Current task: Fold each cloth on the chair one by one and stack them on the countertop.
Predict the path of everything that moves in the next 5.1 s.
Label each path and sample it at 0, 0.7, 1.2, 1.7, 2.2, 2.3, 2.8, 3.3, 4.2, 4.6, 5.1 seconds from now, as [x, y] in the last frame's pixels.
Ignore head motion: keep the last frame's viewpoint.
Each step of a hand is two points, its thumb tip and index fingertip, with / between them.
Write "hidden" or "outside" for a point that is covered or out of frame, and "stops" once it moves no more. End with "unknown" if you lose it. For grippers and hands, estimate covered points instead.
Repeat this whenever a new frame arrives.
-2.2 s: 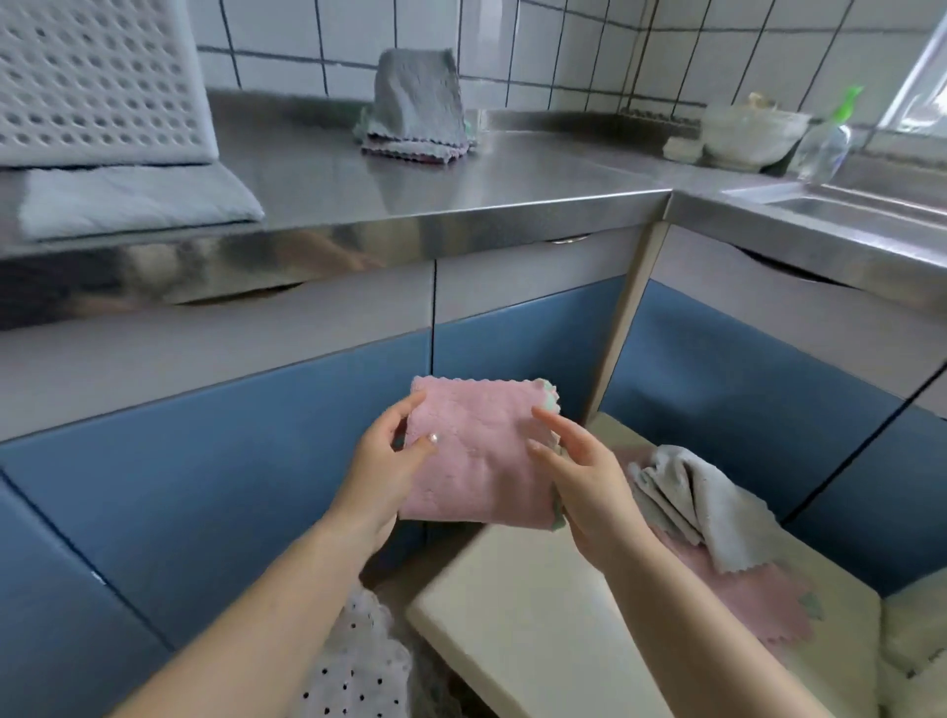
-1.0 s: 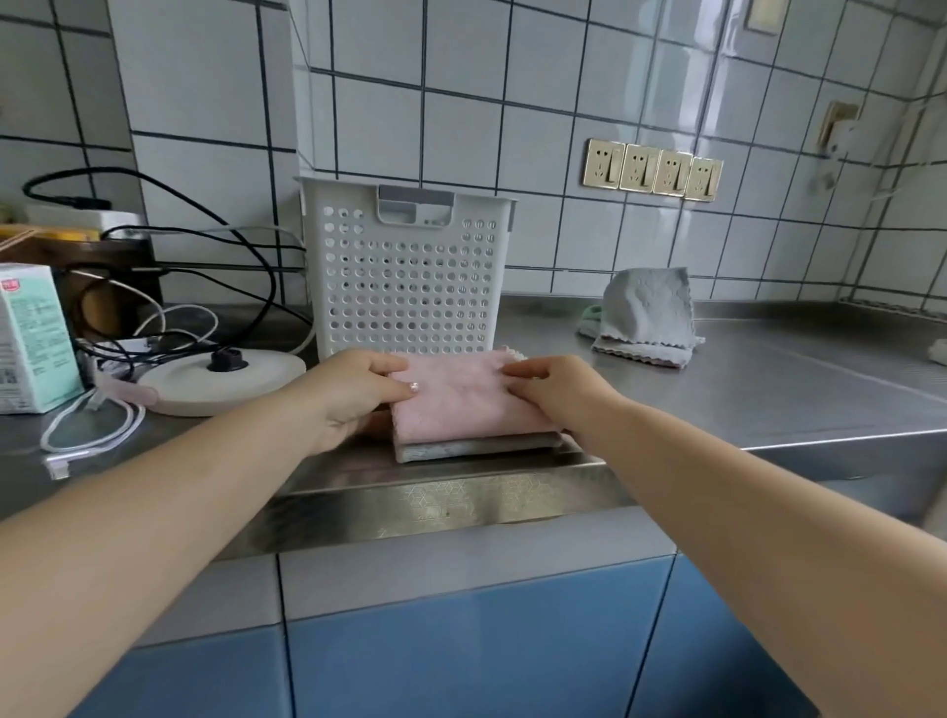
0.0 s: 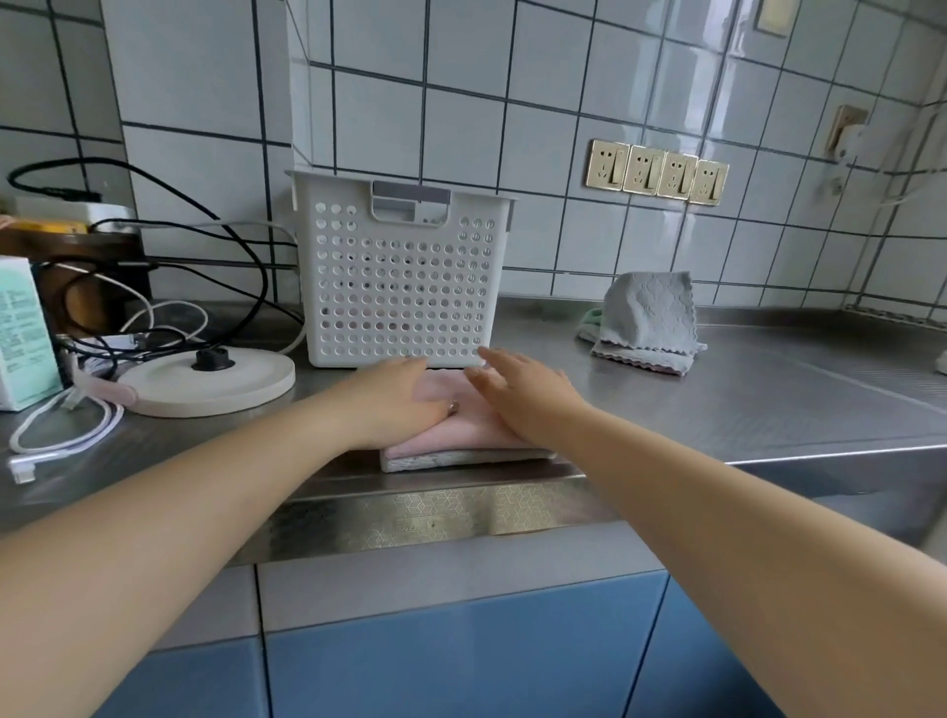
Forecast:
folded pink cloth: [462, 419] [520, 420] [520, 420] [520, 420] [520, 420] [520, 420] [520, 420] [520, 420] [520, 420] [520, 420] hidden
left hand: [461, 395]/[451, 370] [936, 610]/[942, 604] outside outside outside outside outside outside outside outside outside
right hand: [469, 364]/[477, 346] outside outside outside outside outside outside outside outside outside outside

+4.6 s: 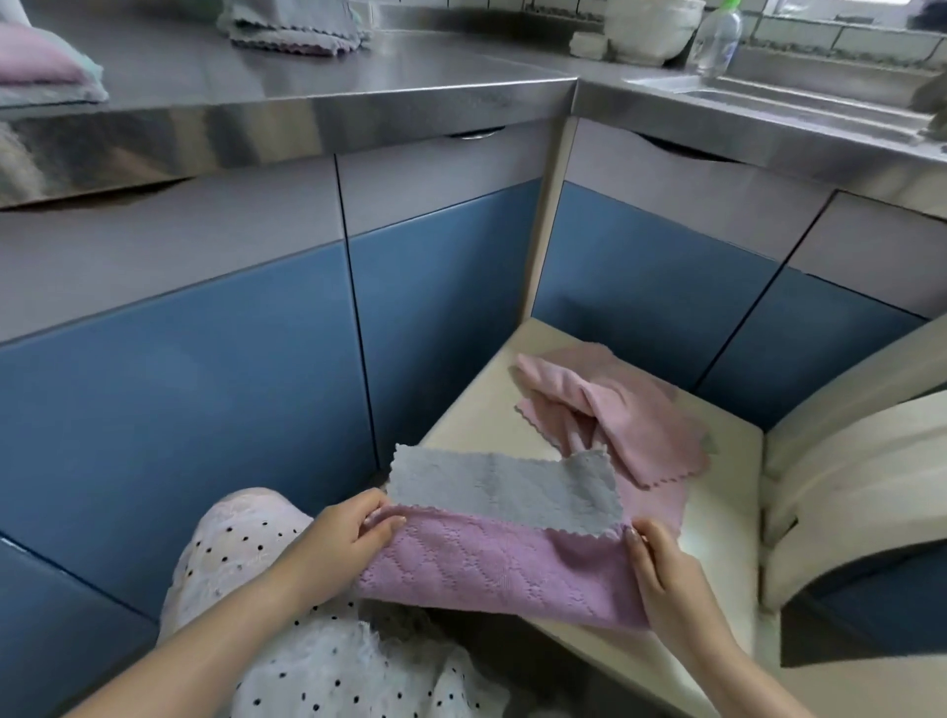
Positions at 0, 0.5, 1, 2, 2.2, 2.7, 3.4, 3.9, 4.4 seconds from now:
purple and gray cloth: [503, 536] [505, 519] [503, 515] [500, 510] [482, 499] [497, 521] [489, 538] [497, 489] [492, 480]
left hand: [402, 514]/[392, 532] [412, 453]/[408, 459] [402, 445]/[397, 443] [496, 497]/[473, 450] [504, 570]/[510, 543] [425, 576]/[461, 531] [436, 552]/[478, 530] [457, 482]/[454, 488] [449, 457]/[441, 455]
right hand: [624, 534]/[623, 555] [616, 466]/[614, 490] [605, 460]/[603, 470] [526, 515]/[534, 477] [538, 496]/[519, 478] [546, 497]/[525, 486] [559, 648]/[524, 555] [554, 500]/[534, 486] [537, 455]/[546, 474]

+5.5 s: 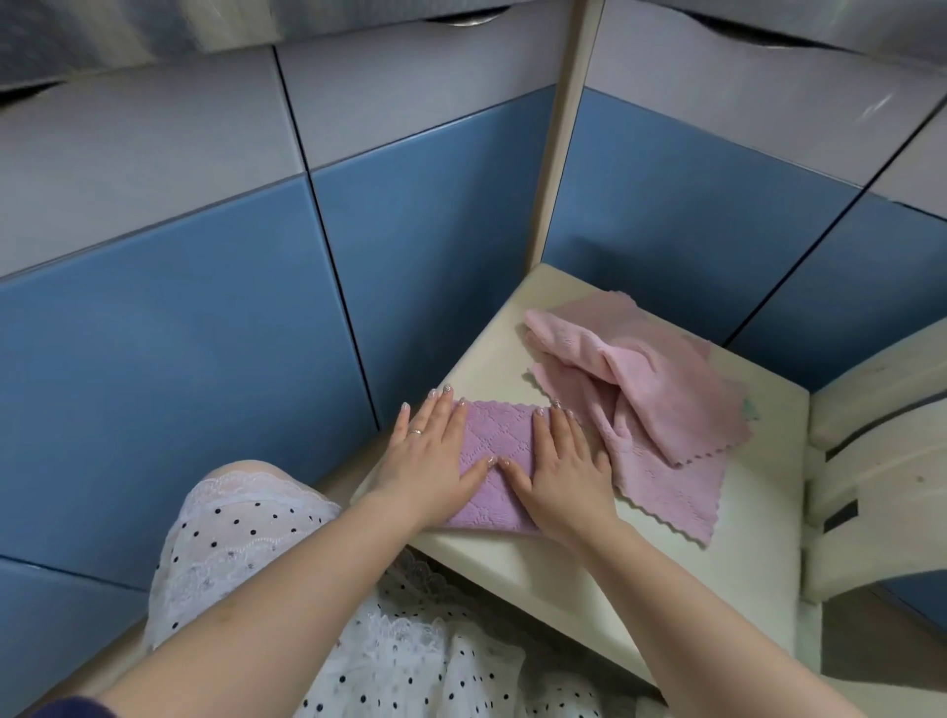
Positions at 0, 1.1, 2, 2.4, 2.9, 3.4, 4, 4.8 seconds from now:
purple and gray cloth: [496, 462] [392, 286] outside outside outside outside hidden hidden
green and pink cloth: [636, 403] [636, 403] [636, 403] [636, 403] [636, 403] [636, 403] [636, 403] [673, 372]
left hand: [493, 452]/[459, 392] [310, 310]/[314, 250] outside outside outside outside [562, 379]/[579, 378] [616, 344]/[619, 362]
right hand: [502, 451]/[541, 405] [466, 243]/[437, 223] outside outside outside outside [644, 399]/[630, 398] [723, 399]/[719, 400]

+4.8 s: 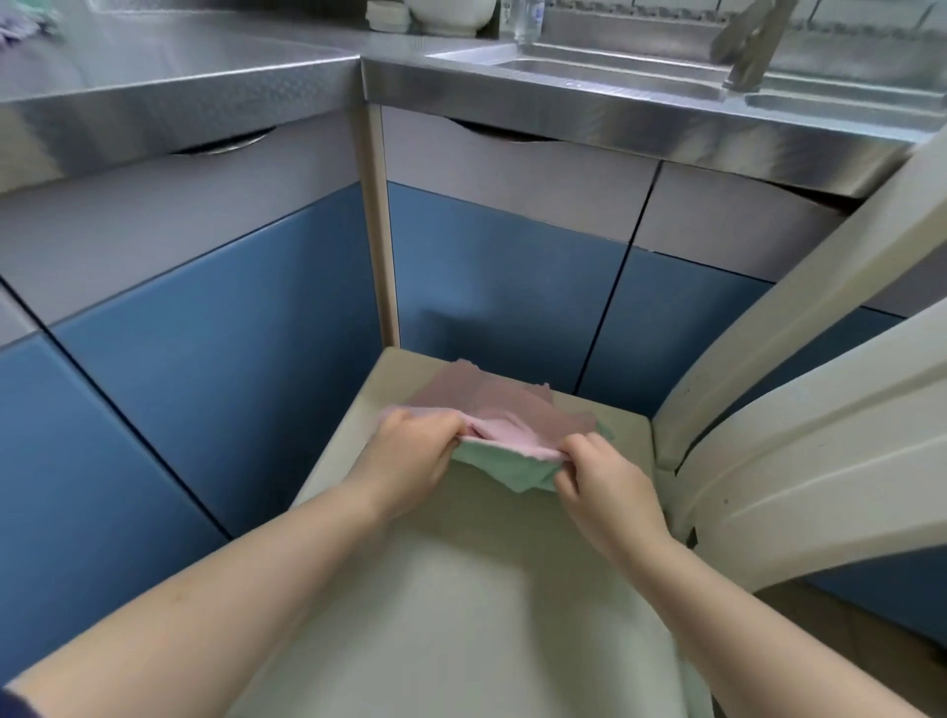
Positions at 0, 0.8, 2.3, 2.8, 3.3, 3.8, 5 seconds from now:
green and pink cloth: [506, 449] [582, 340] [415, 699] [430, 641] [435, 620] [431, 620] [400, 614]
left hand: [451, 431]/[463, 445] [499, 242]/[475, 223] [285, 709]/outside [300, 568]/[302, 532] [335, 549]/[302, 494] [311, 542]/[289, 499] outside/[460, 694]
right hand: [560, 461]/[559, 462] [673, 213]/[657, 203] [536, 688]/[543, 703] [541, 552]/[548, 569] [538, 532]/[547, 549] [555, 517]/[571, 503] [454, 606]/[420, 587]

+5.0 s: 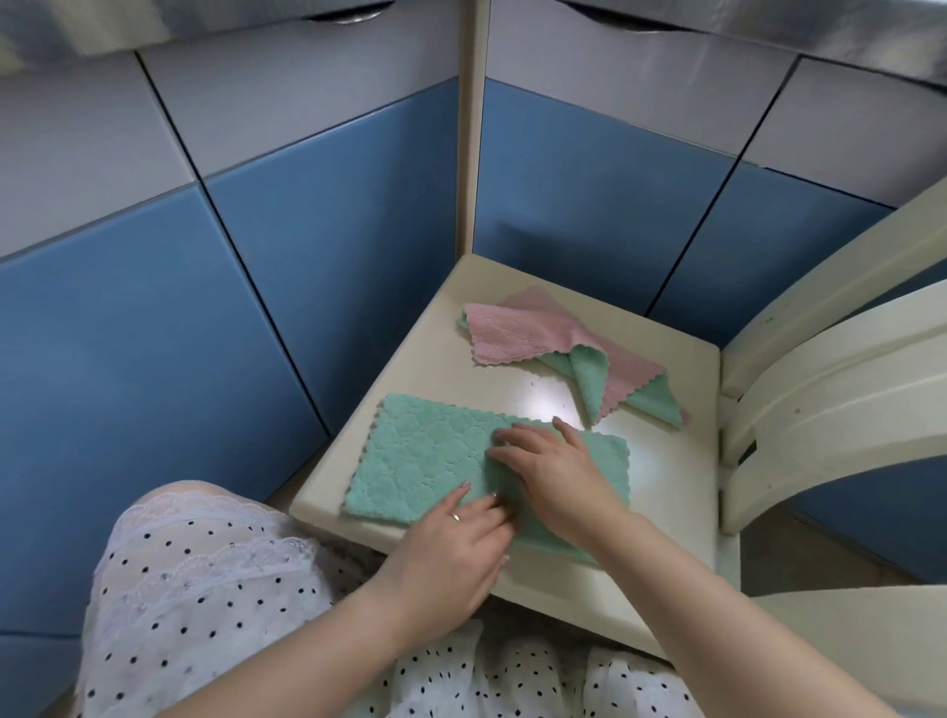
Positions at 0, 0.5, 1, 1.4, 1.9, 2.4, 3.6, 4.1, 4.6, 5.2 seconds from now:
green and pink cloth: [473, 466] [474, 525] [476, 528] [503, 456] [492, 447] [491, 445] [421, 398] outside outside outside
left hand: [506, 562]/[518, 535] [383, 570]/[414, 515] [426, 548]/[473, 518] [456, 447]/[455, 450] [449, 425]/[444, 450] [482, 424]/[490, 381] [366, 395]/[372, 348] unknown
right hand: [518, 471]/[488, 454] [538, 561]/[510, 501] [549, 635]/[502, 548] [554, 468]/[538, 477] [542, 432]/[546, 457] [504, 433]/[497, 395] [472, 396]/[469, 363] outside outside outside

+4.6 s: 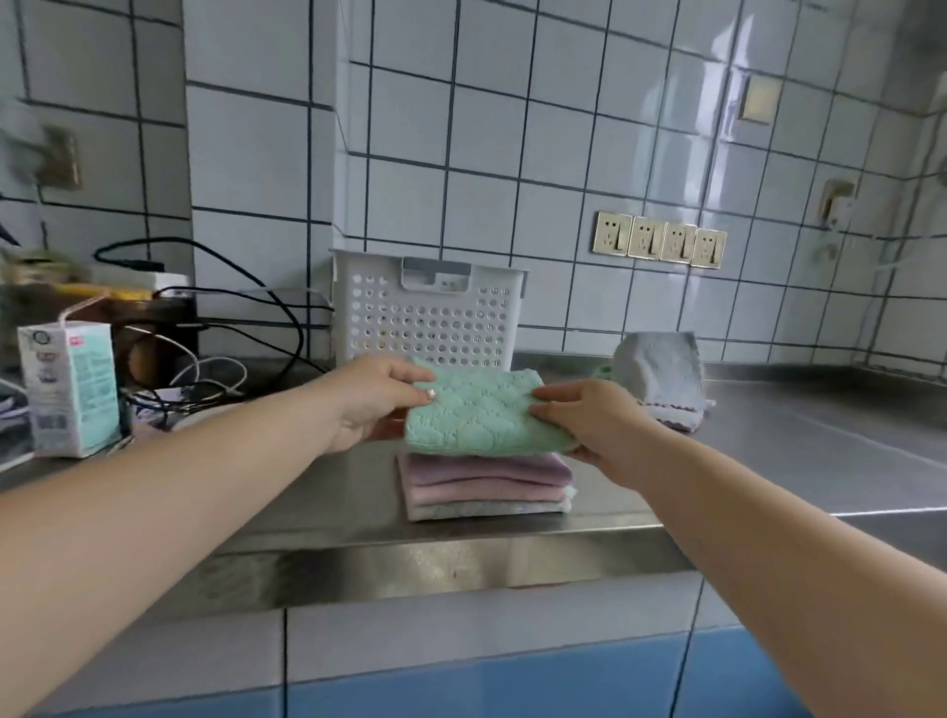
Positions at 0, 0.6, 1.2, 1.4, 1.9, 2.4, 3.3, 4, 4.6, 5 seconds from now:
green and pink cloth: [481, 413] [483, 431] [477, 447] [495, 443] [574, 465] hidden hidden hidden hidden hidden
left hand: [432, 408]/[439, 386] [436, 382]/[437, 364] [465, 431]/[453, 403] [502, 402]/[488, 395] [920, 695]/[892, 654] outside outside outside outside outside
right hand: [527, 405]/[525, 391] [525, 377]/[523, 381] [502, 431]/[502, 422] [509, 405]/[513, 388] outside outside outside outside unknown

